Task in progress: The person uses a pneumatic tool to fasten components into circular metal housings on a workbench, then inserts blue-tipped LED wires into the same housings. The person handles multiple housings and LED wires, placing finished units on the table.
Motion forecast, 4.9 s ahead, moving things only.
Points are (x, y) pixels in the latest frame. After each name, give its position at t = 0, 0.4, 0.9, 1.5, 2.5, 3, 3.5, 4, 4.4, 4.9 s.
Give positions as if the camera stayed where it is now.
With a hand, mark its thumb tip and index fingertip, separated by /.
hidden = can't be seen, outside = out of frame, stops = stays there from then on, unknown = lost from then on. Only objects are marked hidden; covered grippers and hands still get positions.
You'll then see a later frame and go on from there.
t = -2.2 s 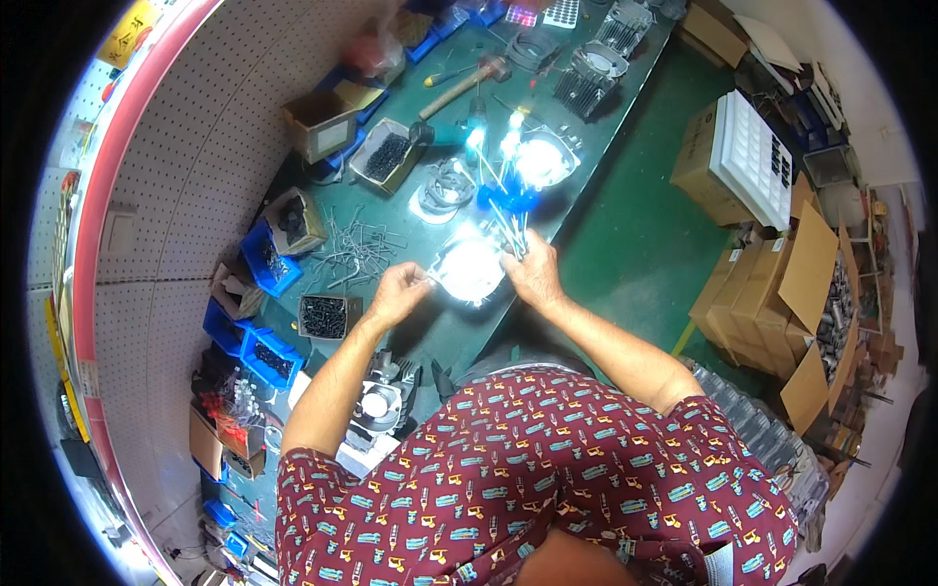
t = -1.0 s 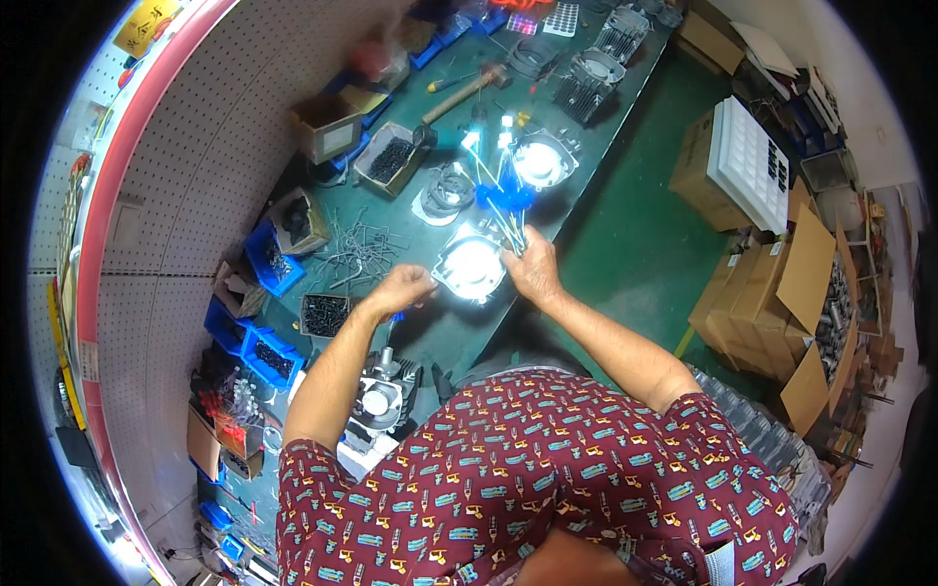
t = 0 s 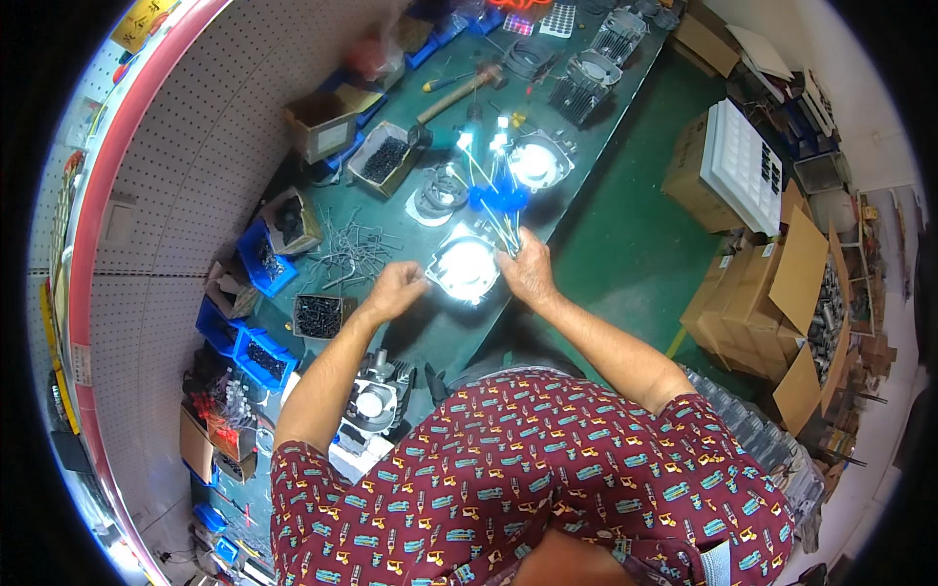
bundle of blue-tipped wires: (498, 198) (498, 199) (499, 198) (499, 197) (539, 178) (586, 148) (595, 127) (600, 112) (592, 122) (572, 131)
single blue-tipped wire: (413, 283) (410, 295) (398, 309) (417, 286) (407, 296) (402, 302) stops
single blue-tipped wire: hidden hidden hidden hidden hidden hidden (579, 162) (452, 218) (430, 191) (451, 184)
left hand: (428, 284)/(420, 288) (426, 280)/(424, 288) (427, 280)/(428, 291) (429, 282)/(420, 286) (425, 259)/(426, 245) (550, 202)/(558, 189) (571, 174)/(577, 167) (518, 192)/(511, 192) (449, 191)/(439, 195) (469, 186)/(462, 191)
right hand: (499, 252)/(509, 244) (500, 252)/(509, 245) (500, 251)/(507, 242) (501, 250)/(508, 243) (532, 229)/(530, 230) (589, 200)/(588, 210) (607, 173)/(604, 185) (589, 148)/(579, 152) (570, 163)/(583, 167) (555, 177)/(565, 174)

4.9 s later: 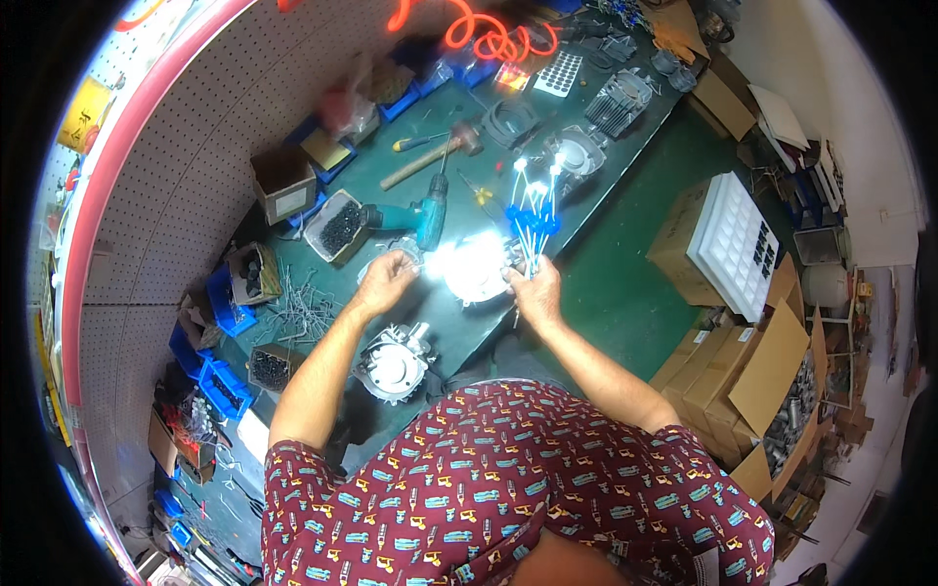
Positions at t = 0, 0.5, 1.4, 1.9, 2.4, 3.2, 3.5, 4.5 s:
single blue-tipped wire: (399, 267) (401, 257) (380, 258) (390, 308) (415, 279) (393, 308) (413, 269) (403, 280)
left hand: (416, 270)/(409, 275) (429, 268)/(420, 273) (436, 273)/(427, 271) (434, 275)/(436, 287) (434, 282)/(426, 283) (432, 274)/(433, 284) (435, 275)/(428, 277) (428, 272)/(428, 281)

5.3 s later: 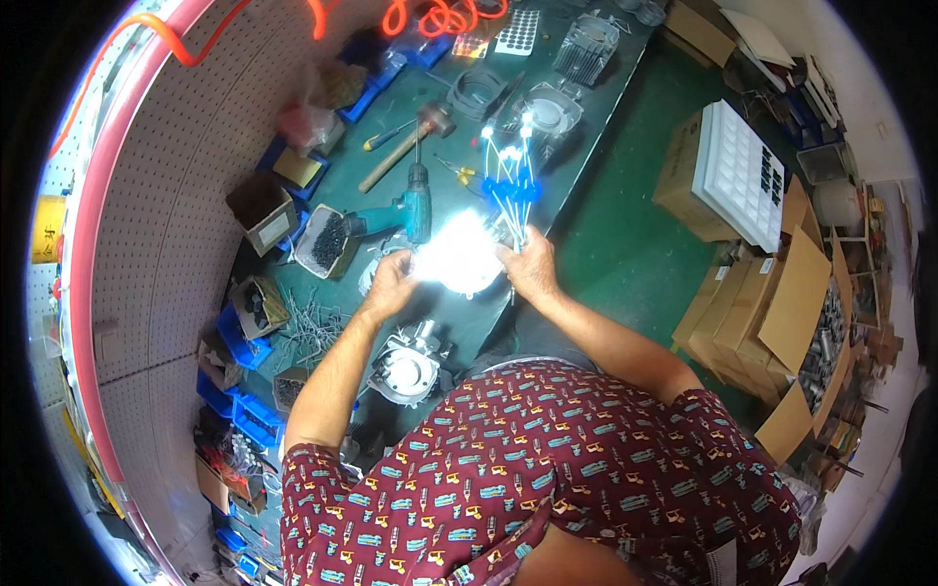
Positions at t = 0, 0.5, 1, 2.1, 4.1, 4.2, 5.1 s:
bundle of blue-tipped wires: (511, 190) (545, 174) (617, 122) (608, 78) (569, 89) stops
single blue-tipped wire: (403, 275) (390, 300) (390, 300) hidden hidden hidden hidden
single blue-tipped wire: hidden hidden hidden (437, 136) (450, 148) stops
left hand: (428, 271)/(423, 273) (379, 262)/(379, 255) (604, 227)/(590, 216) (473, 139)/(467, 140) (500, 149)/(494, 155) (500, 150)/(493, 154) (498, 156)/(497, 163)
right hand: (496, 248)/(508, 239) (521, 224)/(528, 229) (609, 161)/(601, 179) (588, 113)/(590, 112) (562, 126)/(567, 121) stops

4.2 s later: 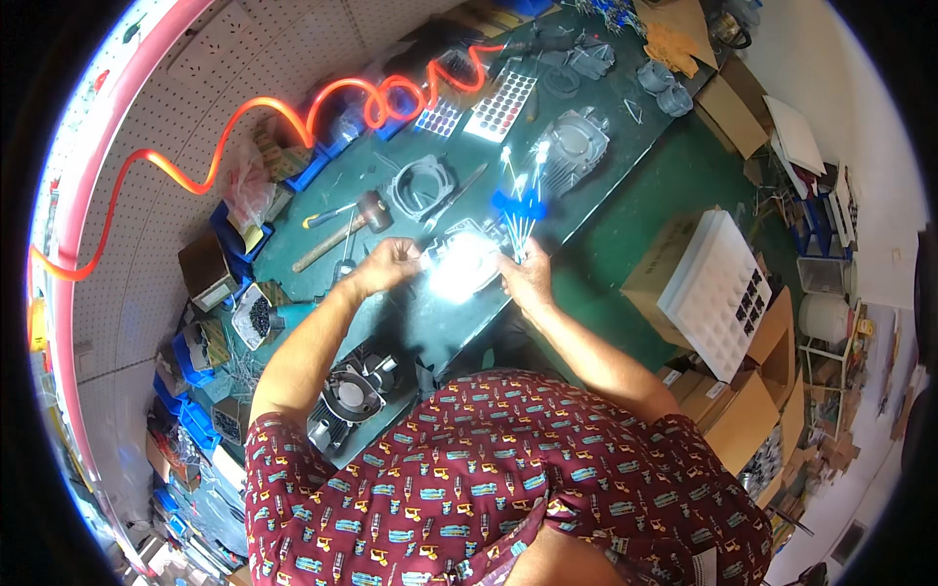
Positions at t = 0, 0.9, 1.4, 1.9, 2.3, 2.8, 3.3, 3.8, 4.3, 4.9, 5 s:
bundle of blue-tipped wires: (520, 208) (520, 206) (520, 205) (519, 206) (520, 206) (519, 205) (520, 205) (521, 206) (544, 195) (624, 176) (634, 170)
single blue-tipped wire: (372, 256) (378, 261) (378, 262) (388, 268) (379, 262) (362, 264) (363, 269) (393, 273) (393, 279) (388, 287) (388, 287)
left hand: (424, 266)/(416, 269) (421, 272)/(419, 278) (424, 268)/(420, 278) (422, 266)/(422, 275) (423, 267)/(418, 271) (420, 272)/(413, 268) (422, 265)/(413, 265) (429, 268)/(423, 281) (405, 266)/(407, 261) (613, 229)/(624, 209) (625, 229)/(635, 210)
right hand: (495, 256)/(504, 247) (493, 253)/(502, 242) (494, 253)/(503, 243) (492, 253)/(502, 246) (493, 253)/(503, 247) (494, 252)/(504, 244) (493, 254)/(504, 242) (492, 254)/(502, 244) (543, 239)/(526, 235) (634, 220)/(624, 235) (642, 218)/(633, 233)

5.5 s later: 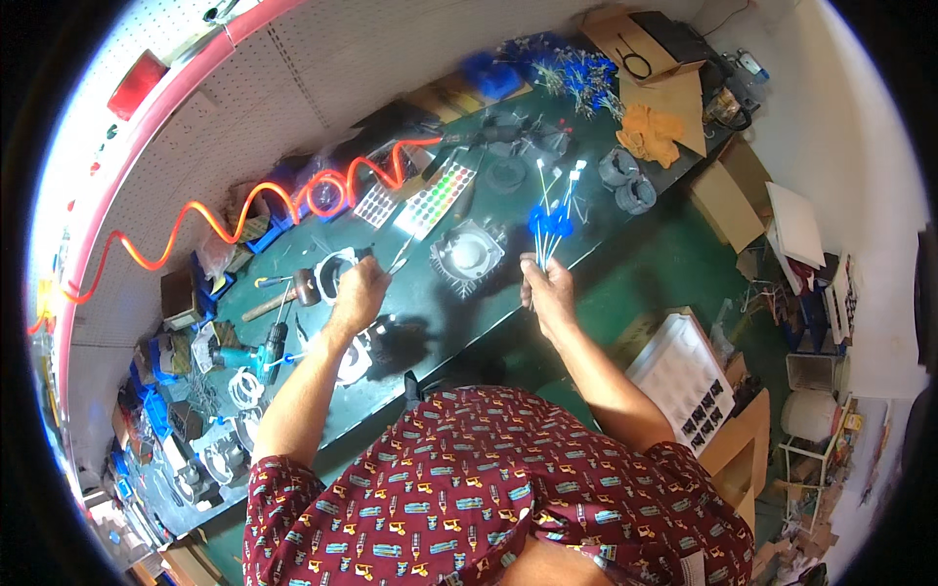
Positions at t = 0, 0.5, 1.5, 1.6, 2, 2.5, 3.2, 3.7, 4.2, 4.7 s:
bundle of blue-tipped wires: (551, 223) (519, 210) (513, 217) (518, 212) (533, 205) (528, 208) stops
single blue-tipped wire: (388, 268) (402, 277) (414, 273) (419, 269) (433, 256) (429, 267) (424, 255) (421, 259) (416, 276) (427, 264)
left hand: (386, 279)/(379, 281) (411, 282)/(410, 278) (423, 277)/(417, 279) (429, 274)/(424, 276) (447, 260)/(442, 263) (441, 269)/(435, 266) (442, 268)/(436, 265) (448, 263)/(445, 269) (445, 265)/(444, 271) (442, 270)/(438, 269)
right hand: (524, 262)/(522, 260) (495, 251)/(501, 243) (493, 262)/(501, 251) (496, 257)/(501, 247) (511, 252)/(514, 242) stops

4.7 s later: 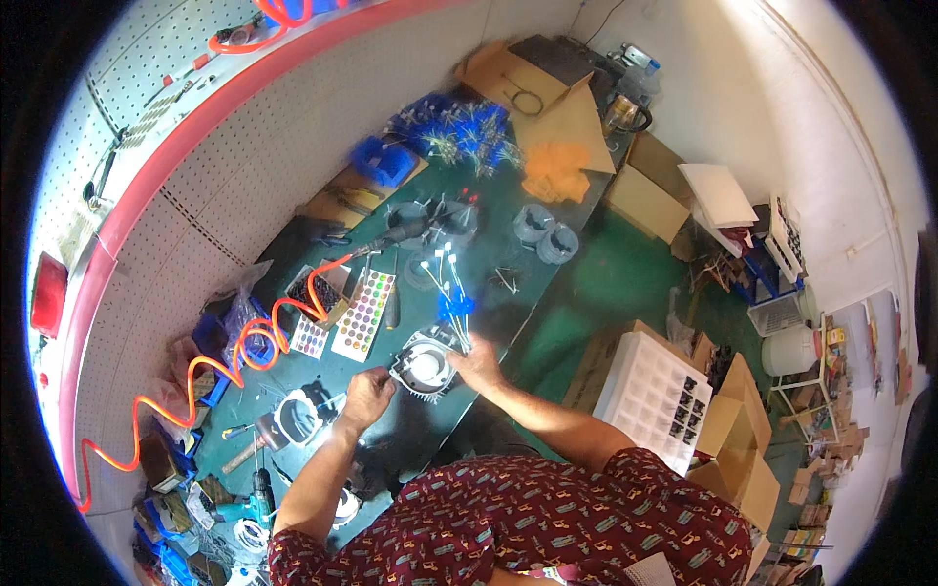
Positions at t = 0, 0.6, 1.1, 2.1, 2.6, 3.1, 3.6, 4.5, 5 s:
bundle of blue-tipped wires: (456, 306) (502, 245) (501, 204) stops
finned circular metal housing: (425, 366) (426, 364) (426, 364) (432, 363) (443, 354) (441, 357) (440, 360) (432, 362) (428, 365)
single blue-tipped wire: (377, 384) (369, 392) (368, 393) (353, 384) (363, 397) (362, 392) (369, 396) (369, 396) hidden
flat metal file: hidden hidden hidden hidden (339, 417) (339, 417) (324, 418) (278, 422) (377, 394)
left hand: (392, 386)/(388, 384) (386, 399)/(382, 397) (392, 396)/(385, 393) (408, 380)/(403, 376) (423, 359)/(414, 355) (422, 356)/(414, 363) (370, 372)/(367, 364) (262, 397)/(272, 398) (377, 376)/(384, 392)
right hand: (447, 352)/(453, 339) (491, 275)/(493, 274) (462, 289)/(469, 262) (445, 335)/(441, 315) (457, 321)/(453, 303) (458, 321)/(455, 303) (456, 329)/(454, 311) (440, 345)/(431, 322) (431, 353)/(422, 328)

